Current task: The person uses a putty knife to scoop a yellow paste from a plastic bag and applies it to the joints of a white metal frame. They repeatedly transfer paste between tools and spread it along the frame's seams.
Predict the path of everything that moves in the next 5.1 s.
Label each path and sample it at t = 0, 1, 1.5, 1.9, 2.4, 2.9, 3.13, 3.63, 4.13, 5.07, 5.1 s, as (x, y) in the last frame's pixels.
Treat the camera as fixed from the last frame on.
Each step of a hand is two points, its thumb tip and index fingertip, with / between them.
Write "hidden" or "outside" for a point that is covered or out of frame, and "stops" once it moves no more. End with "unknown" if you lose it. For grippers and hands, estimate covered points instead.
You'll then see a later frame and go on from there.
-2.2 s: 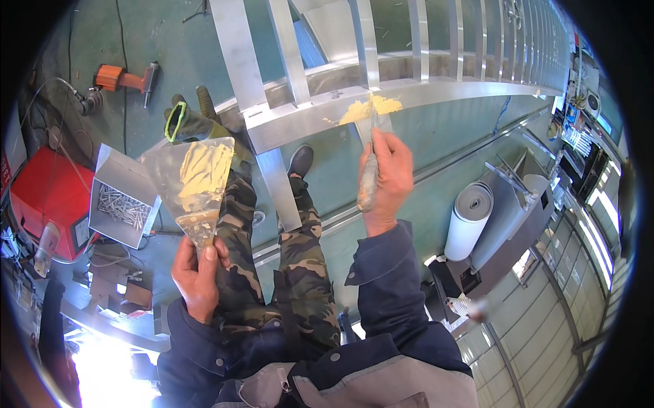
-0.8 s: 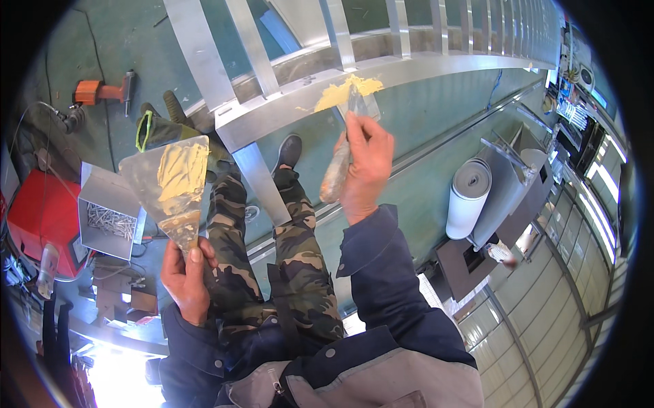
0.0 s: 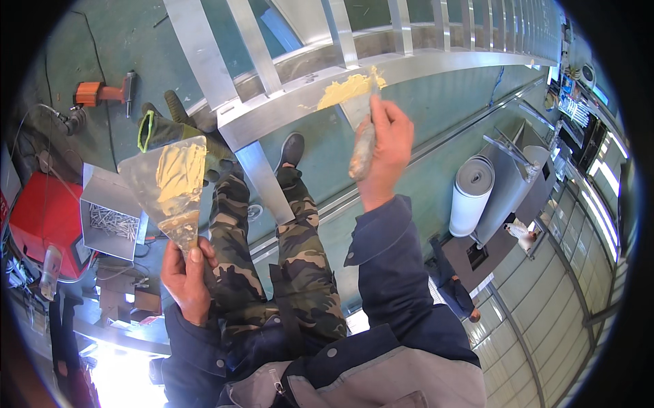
wide putty knife with yellow paste: (176, 206) (180, 219) (304, 282) (446, 289) (492, 276) (469, 238) (461, 218) (430, 172) (426, 148) stops
putty knife with gray handle: (365, 128) (378, 204) (431, 222) (507, 260) (526, 276) (489, 243) (483, 224) (459, 178) (462, 155) stops
left hand: (193, 247)/(197, 235) (194, 258)/(203, 256) (309, 308)/(314, 294) (435, 311)/(435, 294) (483, 292)/(482, 280) (469, 254)/(474, 247) (458, 235)/(465, 231) (432, 193)/(447, 193) (431, 174)/(447, 173) stops
right hand: (365, 125)/(373, 98) (384, 206)/(383, 181) (458, 221)/(441, 204) (504, 269)/(511, 253) (515, 281)/(536, 273) (472, 254)/(495, 253) (467, 241)/(488, 232) (454, 204)/(463, 183) (457, 186)/(465, 160) stops

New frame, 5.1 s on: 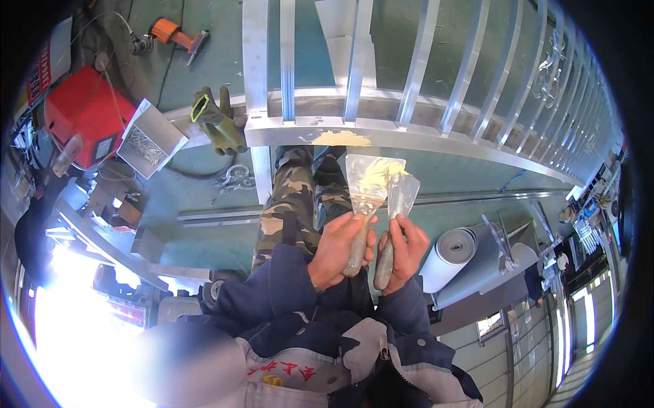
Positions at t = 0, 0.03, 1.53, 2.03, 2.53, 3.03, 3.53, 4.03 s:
wide putty knife with yellow paste: (367, 202) (367, 202) (341, 164) (344, 165) (344, 195) (324, 296) (238, 326) (177, 330)
putty knife with gray handle: (396, 219) (397, 219) (415, 202) (426, 204) (431, 220) (423, 267) (298, 303) (195, 310)
left hand: (358, 216)/(375, 221) (358, 215)/(374, 221) (327, 185)/(347, 189) (332, 184)/(349, 188) (330, 216)/(347, 216) (312, 313)/(330, 301) (238, 334)/(255, 328) (181, 335)/(192, 333)
right hand: (386, 237)/(393, 221) (386, 236)/(393, 221) (414, 220)/(423, 207) (437, 215)/(439, 202) (450, 232)/(449, 220) (449, 270)/(450, 261) (316, 312)/(308, 305) (190, 317)/(187, 310)

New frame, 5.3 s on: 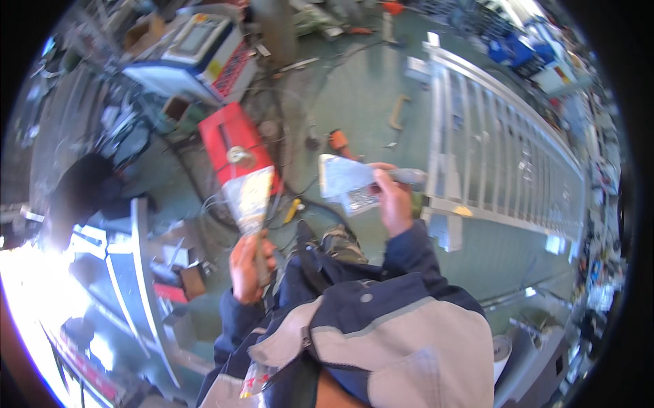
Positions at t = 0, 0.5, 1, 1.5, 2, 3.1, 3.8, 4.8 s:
wide putty knife with yellow paste: (251, 214) (246, 156) (287, 70) (334, 24) (362, 9) (448, 33) (448, 41) (446, 39)
putty knife with gray handle: (363, 176) (317, 128) (347, 50) (399, 31) (414, 37) (457, 45) (454, 52) (439, 47)
left hand: (248, 237)/(263, 232) (244, 171)/(257, 176) (282, 78)/(289, 87) (327, 25)/(332, 35) (353, 7)/(356, 16) (445, 37)/(444, 41) (445, 42)/(442, 47) (441, 38)/(436, 42)
right hand: (375, 173)/(371, 167) (330, 139)/(327, 131) (351, 62)/(349, 50) (401, 40)/(401, 30) (428, 41)/(427, 43) (451, 42)/(458, 48) (445, 45)/(454, 50) (439, 66)/(443, 70)

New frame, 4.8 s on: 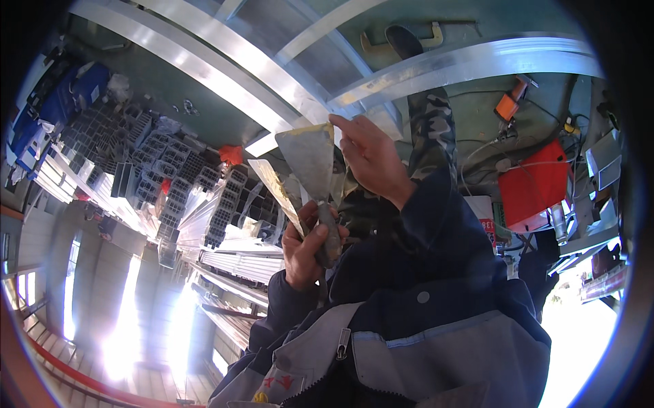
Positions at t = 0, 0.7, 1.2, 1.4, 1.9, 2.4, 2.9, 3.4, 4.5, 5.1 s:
wide putty knife with yellow paste: (286, 204) (272, 204) (235, 213) (235, 209) (233, 206) (232, 205) (233, 205) (234, 204) (235, 201) (236, 198)
putty knife with gray handle: (317, 188) (305, 184) (259, 179) (259, 175) (257, 173) (255, 173) (257, 173) stops
left hand: (322, 229)/(317, 200) (311, 226)/(307, 200) (273, 224)/(266, 196) (273, 221)/(266, 193) (271, 219)/(264, 191) (269, 218)/(263, 190) (269, 216)/(265, 190) (271, 215)/(265, 188) stops
right hand: (346, 140)/(333, 118) (341, 134)/(333, 121) (324, 113)/(328, 93) (324, 112)/(327, 92) (329, 113)/(327, 95) (329, 116)/(326, 95) (326, 121)/(326, 97) (325, 130)/(325, 104) (320, 122)/(326, 100) (317, 136)/(317, 114)

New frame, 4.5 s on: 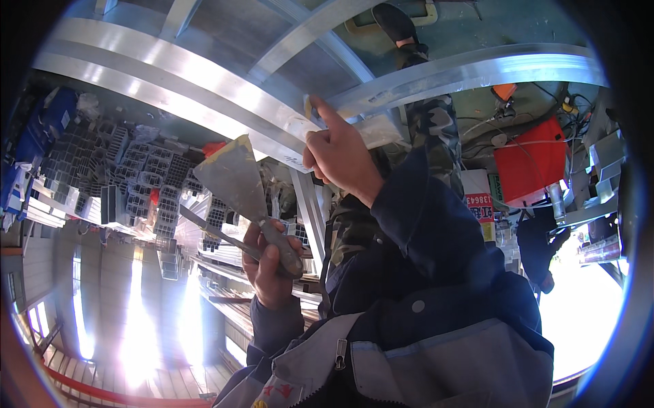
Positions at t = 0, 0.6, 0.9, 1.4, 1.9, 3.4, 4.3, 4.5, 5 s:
wide putty knife with yellow paste: (229, 239) (229, 236) (229, 237) (243, 243) (247, 292) (256, 262) (249, 244) (247, 239) (245, 236)
putty knife with gray handle: (248, 200) (249, 198) (250, 199) (277, 211) (286, 266) (288, 239) (278, 214) (277, 209) (274, 205)
left hand: (271, 248)/(259, 216) (271, 246)/(259, 214) (271, 246)/(260, 215) (292, 261)/(282, 225) (296, 309)/(288, 274) (297, 279)/(293, 244) (288, 259)/(285, 223) (287, 254)/(280, 221) (285, 252)/(277, 219)
right hand: (309, 136)/(312, 104) (308, 157)/(304, 125) (303, 175)/(288, 148) (314, 194)/(290, 155) (323, 222)/(275, 221) (315, 219)/(280, 184) (310, 137)/(328, 90) (312, 138)/(329, 90) (317, 139)/(323, 90)

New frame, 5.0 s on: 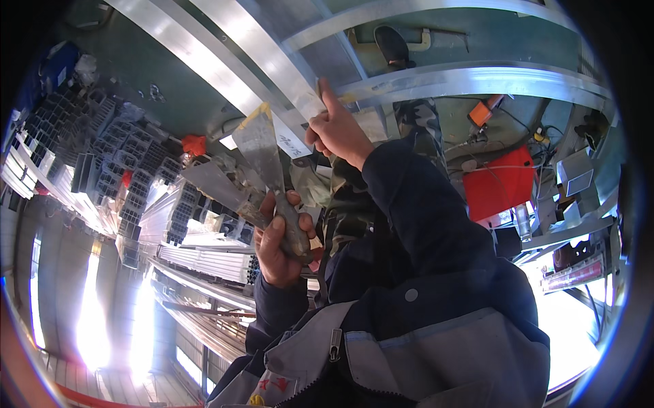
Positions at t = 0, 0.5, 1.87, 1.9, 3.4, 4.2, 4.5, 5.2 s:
right hand: (315, 123)/(326, 85) (316, 126)/(322, 85) (310, 114)/(324, 88) (309, 114)/(324, 87) (310, 123)/(323, 89) (308, 130)/(317, 95) (294, 138)/(297, 97) (308, 115)/(325, 90)

